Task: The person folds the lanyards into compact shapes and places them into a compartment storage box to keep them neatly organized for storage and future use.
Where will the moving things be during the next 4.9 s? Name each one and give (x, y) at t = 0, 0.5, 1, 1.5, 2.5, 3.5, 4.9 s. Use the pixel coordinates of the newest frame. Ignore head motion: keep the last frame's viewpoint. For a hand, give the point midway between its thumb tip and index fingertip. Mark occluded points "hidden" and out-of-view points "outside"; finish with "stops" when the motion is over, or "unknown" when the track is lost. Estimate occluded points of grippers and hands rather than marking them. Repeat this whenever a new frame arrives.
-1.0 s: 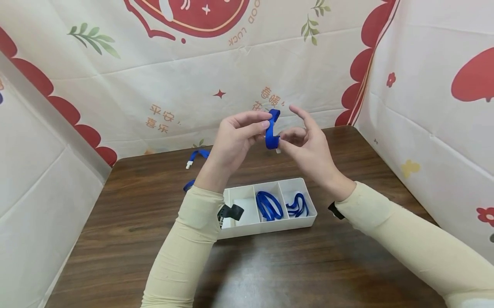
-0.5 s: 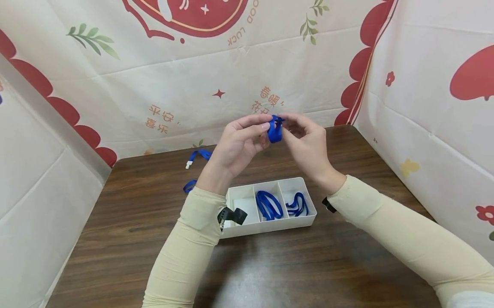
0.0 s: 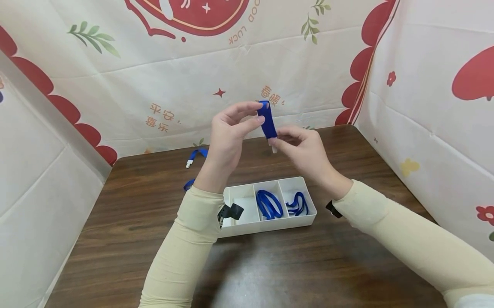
blue lanyard with white clip: (268, 122) (263, 132) (264, 136) (263, 137) (267, 135) (263, 129) (263, 135)
left hand: (268, 111) (267, 111) (267, 114) (265, 115) (269, 119) (263, 114) (266, 121)
right hand: (277, 137) (272, 151) (274, 153) (274, 153) (275, 153) (274, 149) (273, 148)

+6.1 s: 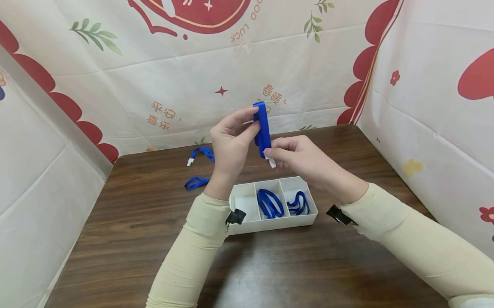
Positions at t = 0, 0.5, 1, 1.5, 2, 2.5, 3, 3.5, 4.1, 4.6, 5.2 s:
blue lanyard with white clip: (263, 131) (263, 127) (260, 128) (264, 127) (264, 128) (261, 131) (261, 132) (266, 134) (274, 132) (273, 134) (272, 137)
left hand: (266, 115) (265, 113) (262, 112) (262, 112) (265, 111) (264, 108) (262, 109) (270, 120) (277, 128) stops
right hand: (272, 153) (272, 151) (272, 146) (274, 142) (273, 147) (270, 150) (272, 150) (278, 149) (283, 133) (284, 134) (279, 131)

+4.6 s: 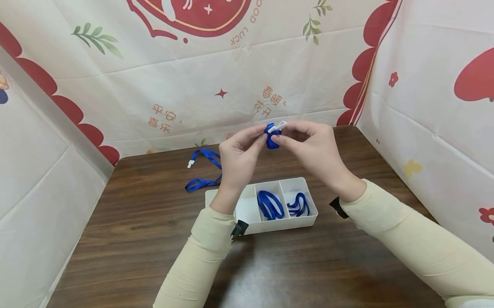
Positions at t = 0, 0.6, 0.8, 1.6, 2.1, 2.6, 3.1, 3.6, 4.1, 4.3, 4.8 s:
blue lanyard with white clip: (272, 135) (272, 139) (271, 141) (275, 140) (252, 167) (239, 190) (243, 202) (245, 204) (243, 211) stops
left hand: (275, 131) (275, 132) (274, 132) (241, 143) (227, 189) (223, 204) stops
right hand: (283, 136) (279, 133) (278, 137) (281, 137) (260, 167) (244, 191) (248, 204) (249, 208) (248, 214) stops

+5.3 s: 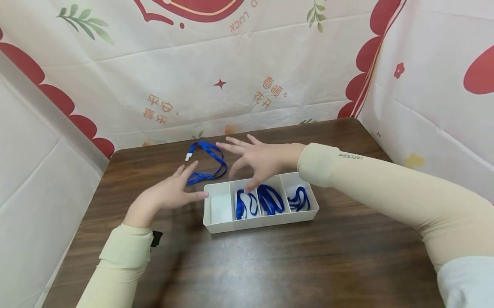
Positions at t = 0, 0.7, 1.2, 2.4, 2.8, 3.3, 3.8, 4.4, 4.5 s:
blue lanyard with white clip: (215, 157) (215, 157) (215, 156) (255, 158) (252, 160) (248, 164) (253, 155) (252, 142) (255, 136)
left hand: (212, 177) (202, 160) (201, 161) (216, 173) (221, 167) (222, 169) (215, 154) (211, 143) (210, 141)
right hand: (245, 186) (237, 162) (236, 168) (305, 145) (264, 158) (262, 162) (264, 157) (268, 147) (271, 143)

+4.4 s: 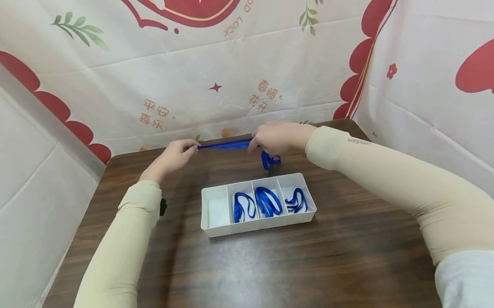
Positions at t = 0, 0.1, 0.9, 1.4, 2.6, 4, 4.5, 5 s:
blue lanyard with white clip: (247, 144) (250, 138) (246, 128) (263, 113) (264, 152) (266, 154) (267, 158) (274, 155)
left hand: (207, 146) (206, 144) (218, 121) (243, 149) (269, 145) (265, 146) (269, 145) (283, 166)
right hand: (264, 149) (267, 145) (258, 141) (272, 103) (266, 133) (268, 144) (271, 143) (277, 130)

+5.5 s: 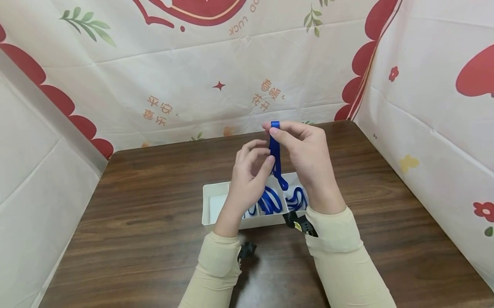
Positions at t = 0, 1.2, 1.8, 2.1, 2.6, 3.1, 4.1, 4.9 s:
blue lanyard with white clip: (276, 154) (273, 160) (273, 160) (274, 160) (272, 154) (271, 154) (264, 158) (259, 163)
left hand: (281, 155) (283, 153) (284, 160) (285, 161) (287, 165) (286, 166) (265, 142) (262, 136)
right hand: (276, 126) (270, 129) (274, 128) (275, 128) (272, 121) (273, 121) (270, 126) (266, 143)

